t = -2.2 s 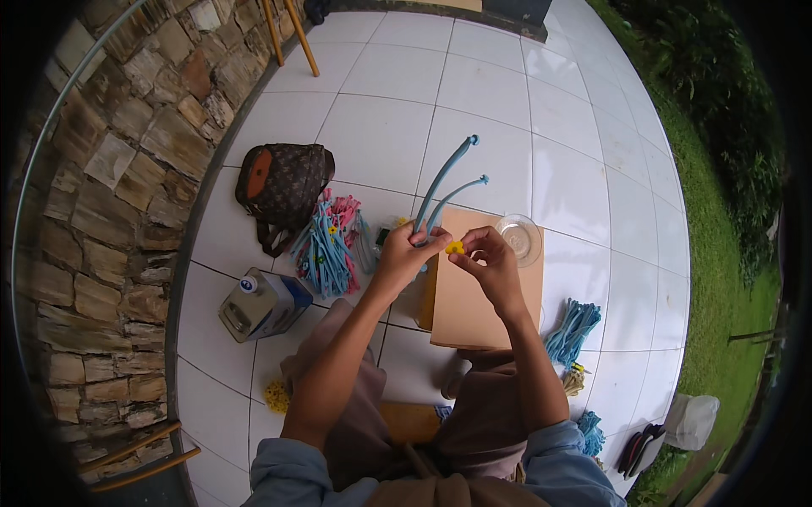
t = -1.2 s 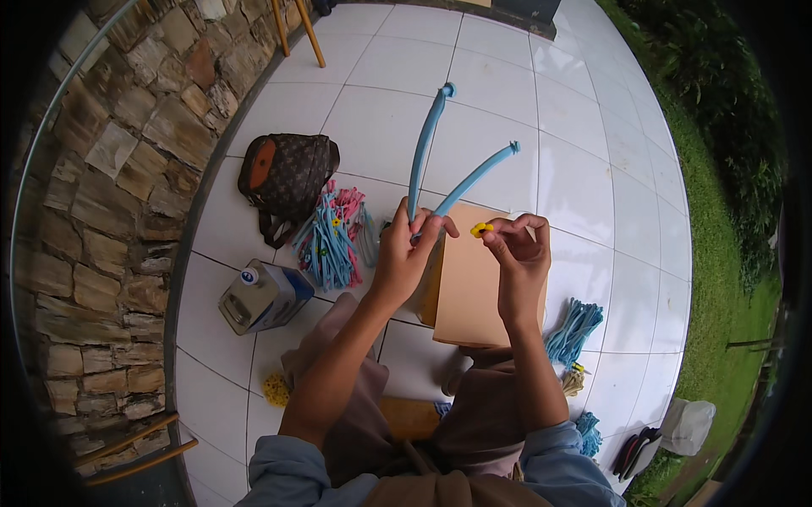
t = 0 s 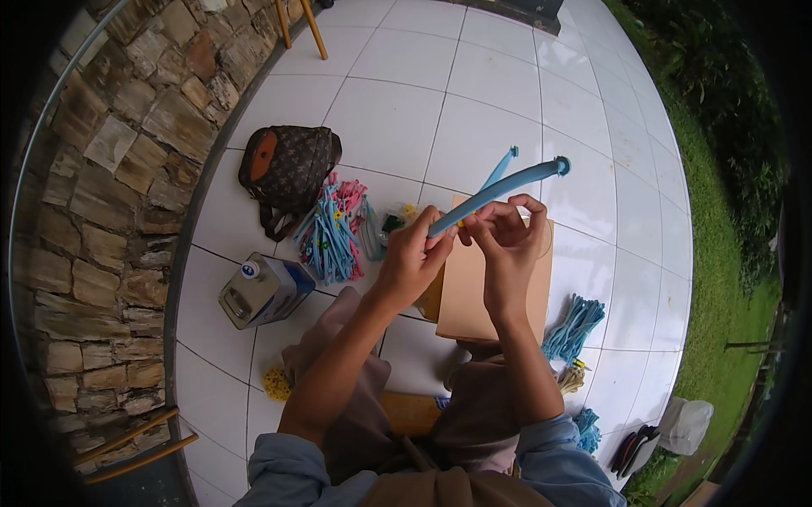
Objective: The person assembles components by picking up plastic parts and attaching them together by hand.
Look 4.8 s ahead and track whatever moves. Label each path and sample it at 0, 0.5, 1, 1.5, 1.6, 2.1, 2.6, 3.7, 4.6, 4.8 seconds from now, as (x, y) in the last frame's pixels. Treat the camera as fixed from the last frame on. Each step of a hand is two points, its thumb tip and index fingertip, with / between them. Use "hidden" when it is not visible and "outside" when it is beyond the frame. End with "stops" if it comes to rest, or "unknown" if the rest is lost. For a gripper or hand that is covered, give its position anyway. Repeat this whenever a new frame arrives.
light blue knotted fabric band: (438, 227) (445, 227) (436, 218) (434, 229) (437, 220) (375, 227) (436, 225) (429, 217) (383, 193) (401, 208)
small yellow flower: (461, 224) (478, 217) (458, 212) (461, 209) (474, 200) (394, 242) hidden hidden hidden hidden
left hand: (453, 229)/(432, 237) (456, 231)/(436, 238) (452, 222)/(435, 229) (410, 191)/(403, 195) (392, 191)/(398, 215) (360, 177)/(383, 176) (425, 238)/(427, 232) (431, 222)/(419, 221) (380, 188)/(385, 210) (404, 204)/(401, 225)
right hand: (470, 220)/(509, 200) (472, 215)/(517, 188) (479, 204)/(505, 189) (479, 211)/(497, 190) (489, 207)/(508, 190) (423, 270)/(431, 226) (467, 188)/(465, 167) (479, 196)/(460, 178) (479, 210)/(476, 192) (453, 216)/(437, 198)

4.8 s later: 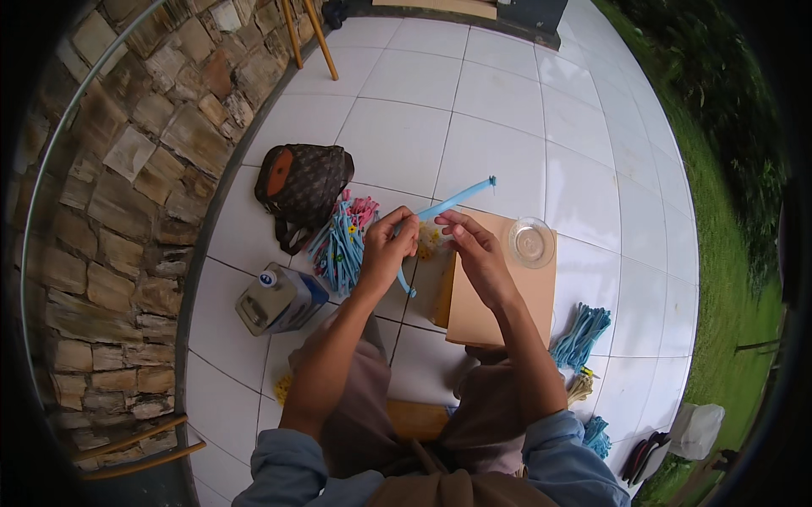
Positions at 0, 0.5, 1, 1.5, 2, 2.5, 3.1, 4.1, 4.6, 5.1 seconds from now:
light blue knotted fabric band: (414, 219) (428, 228) (425, 215) (422, 222) (427, 222) (451, 217) (456, 218) (457, 226) (456, 221) (435, 226)
small green flower: (487, 237) (487, 238) (486, 238) (473, 217) (466, 224) (472, 219) (464, 213) hidden hidden (448, 218)
left hand: (416, 215)/(414, 234) (436, 225)/(429, 243) (432, 208)/(426, 231) (448, 216)/(437, 226) (459, 227)/(444, 228) (448, 214)/(448, 237) (454, 218)/(449, 239) (457, 227)/(447, 243) (449, 219)/(446, 239) (438, 218)/(431, 236)
right hand: (460, 225)/(446, 209) (497, 214)/(485, 209) (488, 247)/(491, 238) (481, 221)/(481, 217) (473, 229)/(474, 223) (479, 221)/(481, 219) (473, 217)/(475, 216) (466, 217)/(506, 197) (466, 212)/(496, 185) (480, 224)/(483, 202)

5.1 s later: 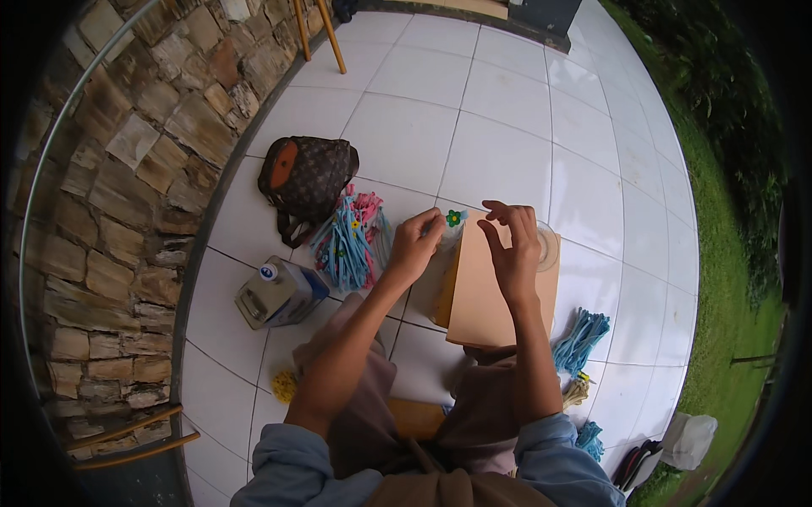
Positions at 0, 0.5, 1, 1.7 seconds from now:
light blue knotted fabric band: (440, 226) (439, 230) (419, 230) (340, 228)
small green flower: (453, 218) (447, 223) (442, 228) (349, 244)
left hand: (443, 217)/(436, 235) (456, 226)/(449, 230) (431, 232)/(421, 229) (345, 218)/(334, 196)
right hand: (485, 225)/(489, 203) (461, 237)/(470, 214) (447, 240)/(448, 210) (329, 262)/(342, 226)

